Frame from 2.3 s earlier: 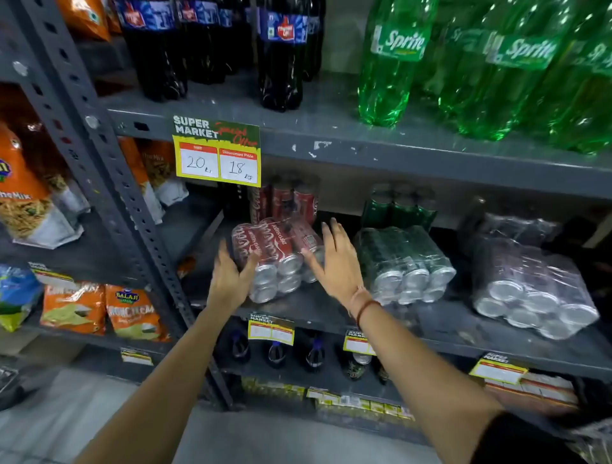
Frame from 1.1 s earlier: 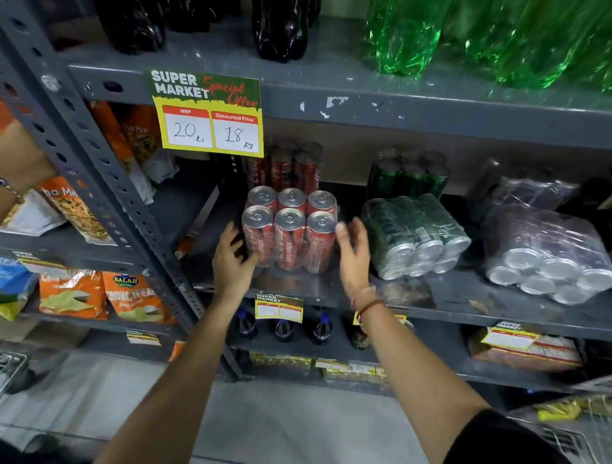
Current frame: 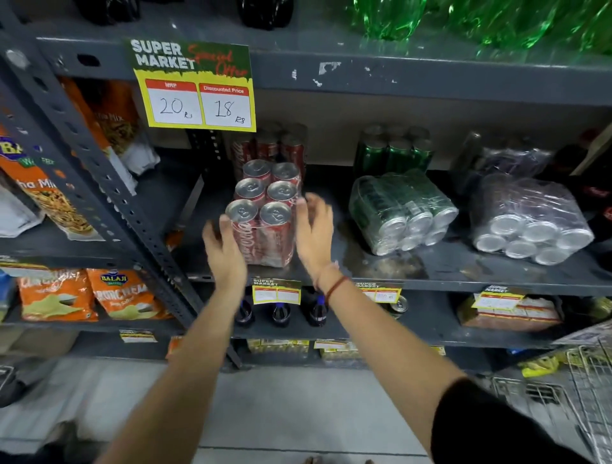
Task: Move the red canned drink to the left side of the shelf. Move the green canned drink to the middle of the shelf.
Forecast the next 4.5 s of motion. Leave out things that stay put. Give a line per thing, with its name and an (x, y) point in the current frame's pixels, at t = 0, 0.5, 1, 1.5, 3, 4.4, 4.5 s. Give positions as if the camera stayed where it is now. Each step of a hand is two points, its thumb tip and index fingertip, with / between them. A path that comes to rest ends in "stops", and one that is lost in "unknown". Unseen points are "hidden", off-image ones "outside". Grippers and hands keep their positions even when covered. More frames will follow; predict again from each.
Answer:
red Coca-Cola can six-pack: (265, 215) (256, 210) (253, 210) (231, 219) stops
left hand: (225, 218)/(214, 221) (257, 213)/(229, 227) (211, 196)/(225, 214) (380, 180)/(357, 162) (445, 230)/(410, 216) (389, 190)/(370, 183) (385, 191)/(370, 183)
right hand: (297, 202)/(303, 197) (291, 178)/(289, 171) (286, 213)/(291, 193) (424, 179)/(440, 174) (465, 155)/(443, 167) (440, 195)/(451, 185) (438, 199)/(452, 189)

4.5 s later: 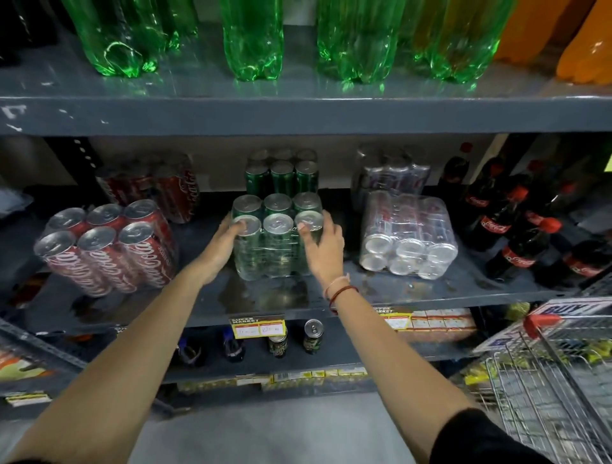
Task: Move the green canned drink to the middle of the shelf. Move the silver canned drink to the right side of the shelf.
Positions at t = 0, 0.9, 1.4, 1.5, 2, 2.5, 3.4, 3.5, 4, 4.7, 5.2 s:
silver Diet Coke can six-pack: (407, 234) (405, 233) (407, 230) (403, 229) (407, 227) (412, 239) (408, 228) (414, 228) (415, 229) (422, 243) (430, 253)
left hand: (249, 220)/(243, 211) (402, 218)/(384, 226) (388, 254)/(368, 219) (384, 258)/(362, 223) (396, 256)/(383, 235) (393, 203)/(389, 211) (390, 227)/(365, 226) (380, 223)/(372, 219) (388, 279)/(371, 243) (402, 296)/(375, 261) (403, 302)/(380, 270)
right hand: (301, 224)/(323, 211) (427, 216)/(434, 233) (426, 249)/(449, 224) (422, 256)/(447, 230) (460, 183)/(439, 194) (448, 233)/(450, 236) (449, 202)/(444, 203) (459, 205)/(452, 211) (432, 264)/(441, 241) (439, 288)/(454, 257) (444, 299)/(461, 268)

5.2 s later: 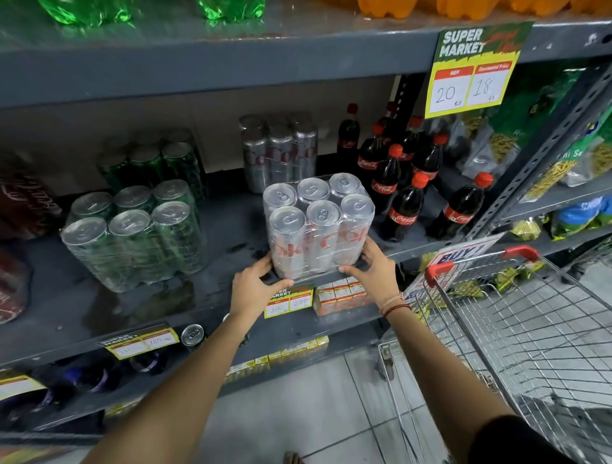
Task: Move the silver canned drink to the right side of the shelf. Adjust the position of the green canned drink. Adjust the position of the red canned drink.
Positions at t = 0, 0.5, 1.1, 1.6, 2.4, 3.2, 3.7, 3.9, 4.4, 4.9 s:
red Coca-Cola can six-pack: (11, 285) (11, 285) (11, 285) (11, 285) (11, 285) (11, 285) (11, 285) (11, 285) (21, 266) (24, 281)
green can six-pack: (136, 234) (136, 234) (136, 234) (144, 237) (156, 260) stops
left hand: (296, 282)/(274, 252) (296, 283)/(273, 254) (199, 286)/(198, 276) (135, 295)/(109, 261) (135, 325)/(107, 287) (131, 329)/(110, 295) outside outside outside outside
right hand: (339, 270)/(353, 235) (341, 270)/(354, 235) (320, 285)/(328, 279) (167, 278)/(209, 237) (197, 299)/(224, 260) (195, 305)/(224, 270) (101, 344)/(106, 323) outside/(9, 304) outside outside

